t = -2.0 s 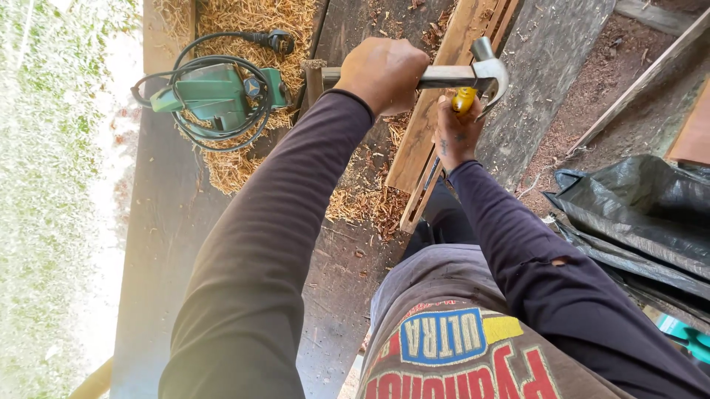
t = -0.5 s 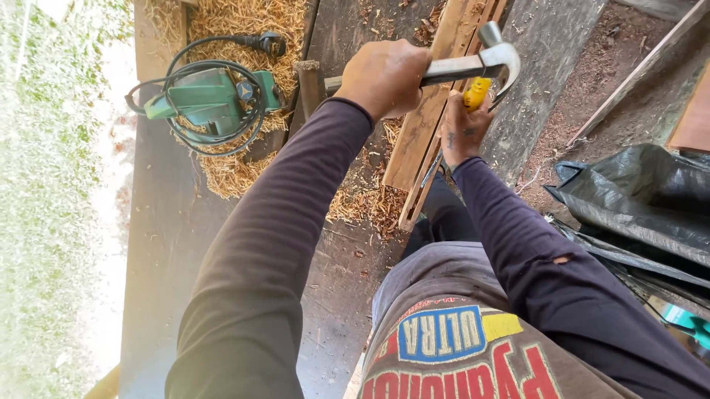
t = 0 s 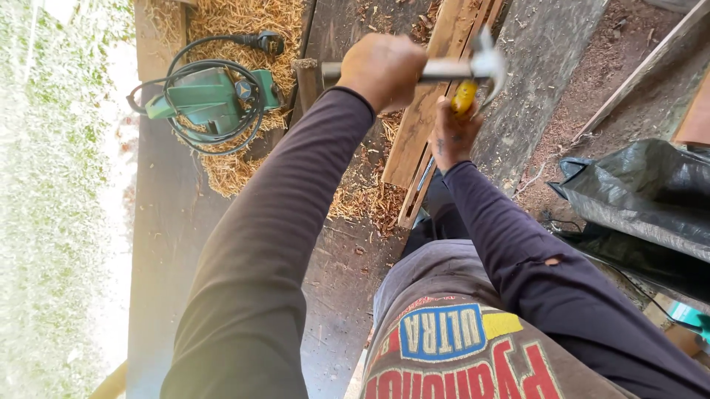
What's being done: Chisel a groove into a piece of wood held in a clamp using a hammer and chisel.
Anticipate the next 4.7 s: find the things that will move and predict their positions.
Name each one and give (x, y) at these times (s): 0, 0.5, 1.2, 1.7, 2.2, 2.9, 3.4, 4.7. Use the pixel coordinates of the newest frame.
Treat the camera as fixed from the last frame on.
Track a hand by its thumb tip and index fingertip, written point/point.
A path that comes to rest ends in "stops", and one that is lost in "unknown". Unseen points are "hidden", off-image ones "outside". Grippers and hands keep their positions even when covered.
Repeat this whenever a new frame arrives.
steel claw hammer: (433, 70) (433, 61) (428, 70) (327, 171) (321, 280) (338, 283) (341, 282) (409, 21)
yellow-handled chisel: (456, 116) (451, 123) (445, 130) (442, 136) (412, 209) (470, 71) (459, 57) (463, 56)
left hand: (402, 75)/(410, 72) (404, 72)/(410, 69) (401, 83)/(407, 76) (333, 190)/(328, 184) (329, 285)/(325, 283) (348, 290)/(346, 289) (352, 288)/(351, 287) (393, 41)/(390, 22)
right hand: (442, 99)/(447, 101) (436, 105)/(443, 113) (429, 116)/(439, 120) (435, 142)/(440, 121) (417, 223)/(395, 186) (472, 29)/(470, 32) (462, 3)/(463, 19) outside/(469, 5)

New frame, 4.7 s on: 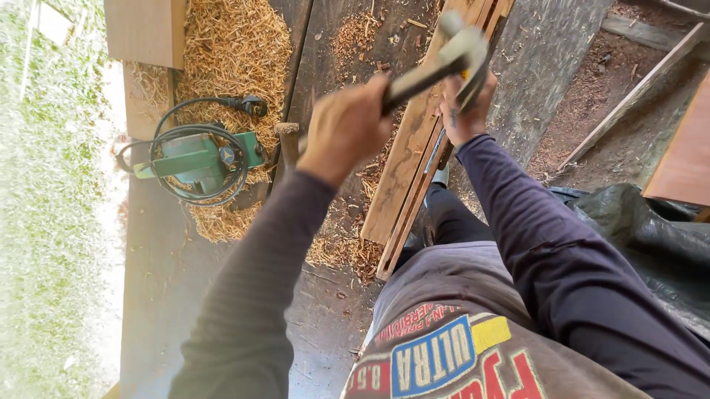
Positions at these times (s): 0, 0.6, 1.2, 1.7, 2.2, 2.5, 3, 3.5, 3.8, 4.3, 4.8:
steel claw hammer: (402, 91) (440, 34) (429, 23) (431, 35) (438, 30) (440, 26) (442, 25) (441, 21) (448, 21) (448, 20) (447, 13)
yellow-handled chisel: (453, 113) (460, 102) (456, 100) (456, 98) (467, 101) (473, 87) (469, 91) (469, 103) (473, 87) stops
left hand: (388, 109)/(384, 92) (413, 34)/(415, 33) (404, 34)/(407, 32) (398, 40)/(404, 38) (411, 45)/(411, 40) (420, 33)/(423, 27) (415, 31)/(426, 25) (415, 29)/(422, 25) (415, 28)/(427, 18) (418, 30)/(430, 22) (417, 26)/(424, 18)
right hand: (449, 61)/(456, 69) (449, 70)/(455, 76) (444, 72)/(449, 83) (443, 72)/(448, 81) (466, 66)/(470, 78) (474, 41)/(472, 60) (463, 55)/(463, 64) (454, 74)/(465, 80) (460, 56)/(464, 64) (462, 54)/(468, 61) (463, 55)/(465, 69)

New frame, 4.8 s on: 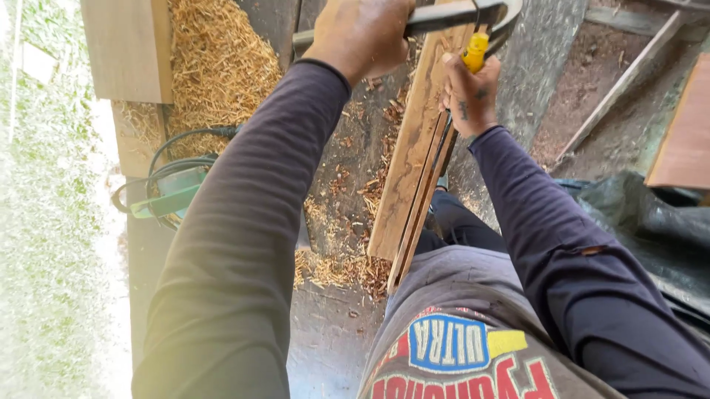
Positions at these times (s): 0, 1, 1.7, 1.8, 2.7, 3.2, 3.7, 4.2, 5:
yellow-handled chisel: (463, 89) (459, 96) (451, 113) (460, 93) (461, 88) (456, 96) (459, 97) (457, 104) (459, 88)
left hand: (394, 36)/(401, 27) (396, 30)/(407, 18) (399, 26)/(409, 18) (401, 27)/(407, 11) (395, 24)/(401, 16) (391, 23)/(401, 22) (396, 32)/(403, 29) (391, 38)/(398, 34) (391, 35)/(398, 28)
right hand: (446, 59)/(450, 74) (442, 66)/(448, 75) (434, 86)/(444, 93) (443, 68)/(452, 75) (447, 61)/(453, 71) (441, 65)/(443, 79) (444, 67)/(451, 76) (439, 84)/(440, 90) (447, 60)/(451, 69)

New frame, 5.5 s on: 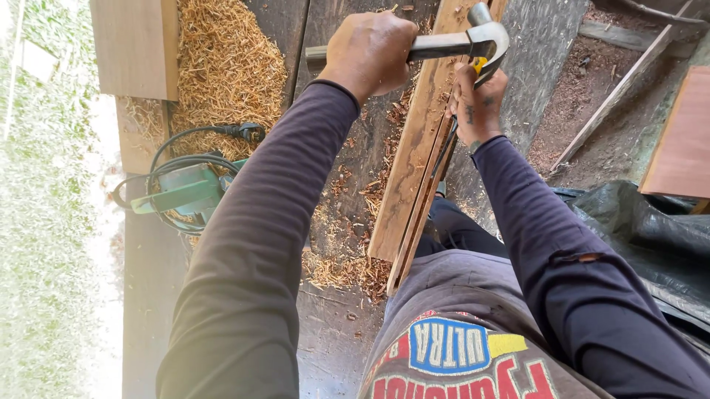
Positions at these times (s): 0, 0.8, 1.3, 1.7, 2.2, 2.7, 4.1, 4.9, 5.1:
steel claw hammer: (424, 47) (429, 56) (419, 59) (416, 89) (412, 85) (395, 79) (429, 27) stops
yellow-handled chisel: (464, 100) (451, 115) (448, 124) (443, 131) (438, 150) (468, 100) (461, 103) (465, 104) (465, 97)
left hand: (396, 56)/(402, 48) (401, 42)/(407, 40) (388, 69)/(394, 67) (389, 87)/(394, 83) (388, 92)/(390, 90) (382, 95)/(374, 93) (400, 36)/(407, 33) (398, 30)/(406, 28) (397, 33)/(408, 27)
right hand: (456, 67)/(459, 76) (436, 86)/(439, 95) (430, 107)/(433, 115) (431, 113)/(432, 121) (424, 132)/(429, 139) (459, 56)/(465, 67) (448, 72)/(452, 81) (453, 75)/(462, 83) (455, 65)/(460, 77)

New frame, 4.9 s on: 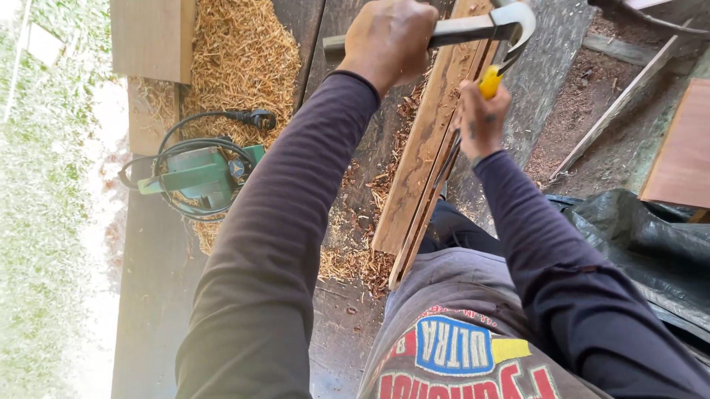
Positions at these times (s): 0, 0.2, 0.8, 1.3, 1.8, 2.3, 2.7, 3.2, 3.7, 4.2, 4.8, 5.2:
steel claw hammer: (444, 33) (444, 39) (449, 38) (436, 52) (428, 89) (422, 100) (419, 121) (409, 122) (381, 119) (401, 95) (431, 85) (429, 76)
yellow-handled chisel: (474, 112) (474, 106) (464, 115) (456, 119) (450, 143) (451, 158) (448, 166) (447, 164) (469, 137) (456, 144) (461, 142) (466, 140)
left hand: (411, 37)/(419, 35) (410, 40)/(421, 35) (413, 45)/(421, 41) (408, 53)/(420, 48) (399, 80)/(405, 79) (399, 98)/(398, 96) (387, 115)/(391, 116) (387, 117)/(386, 116) (372, 127)/(365, 128) (389, 102)/(377, 101) (406, 90)/(413, 80) (404, 87)/(412, 77)
right hand: (463, 83)/(471, 91) (465, 73)/(469, 86) (454, 87)/(458, 96) (443, 95)/(447, 104) (439, 124)/(443, 132) (438, 136)/(442, 144) (434, 144)/(437, 152) (430, 149)/(437, 157) (461, 99)/(466, 110) (442, 110)/(451, 118) (451, 117)/(455, 125) (456, 113)/(462, 121)

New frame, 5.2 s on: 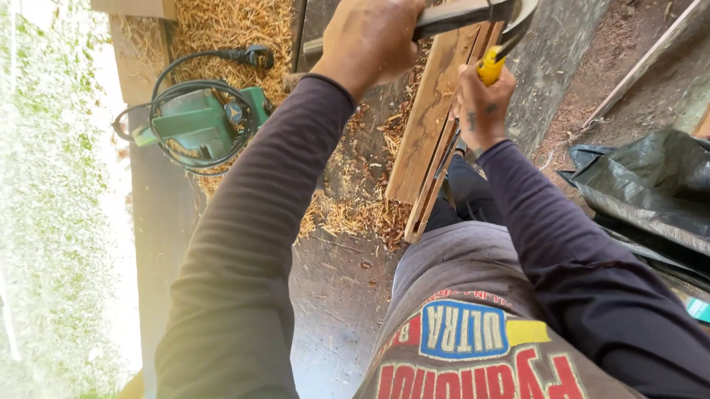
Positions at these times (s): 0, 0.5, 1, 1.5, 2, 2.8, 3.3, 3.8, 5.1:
steel claw hammer: (433, 21) (435, 44) (435, 34) (421, 49) (423, 39) (433, 35) (424, 44) (429, 44) (418, 27)
yellow-handled chisel: (475, 98) (469, 101) (468, 106) (462, 122) (467, 104) (459, 107) (465, 99) (463, 107) (455, 106)
left hand: (404, 36)/(413, 23) (403, 50)/(413, 40) (410, 30)/(414, 30) (401, 64)/(404, 59) (398, 48)/(398, 47) (406, 30)/(409, 26) (398, 51)/(398, 47) (402, 52)/(408, 42) (393, 48)/(391, 45)
right hand: (463, 67)/(470, 75) (457, 74)/(460, 88) (455, 80)/(463, 90) (445, 100)/(453, 106) (460, 65)/(467, 78) (448, 76)/(453, 89) (455, 69)/(460, 79) (451, 78)/(458, 89) (444, 79)/(451, 87)

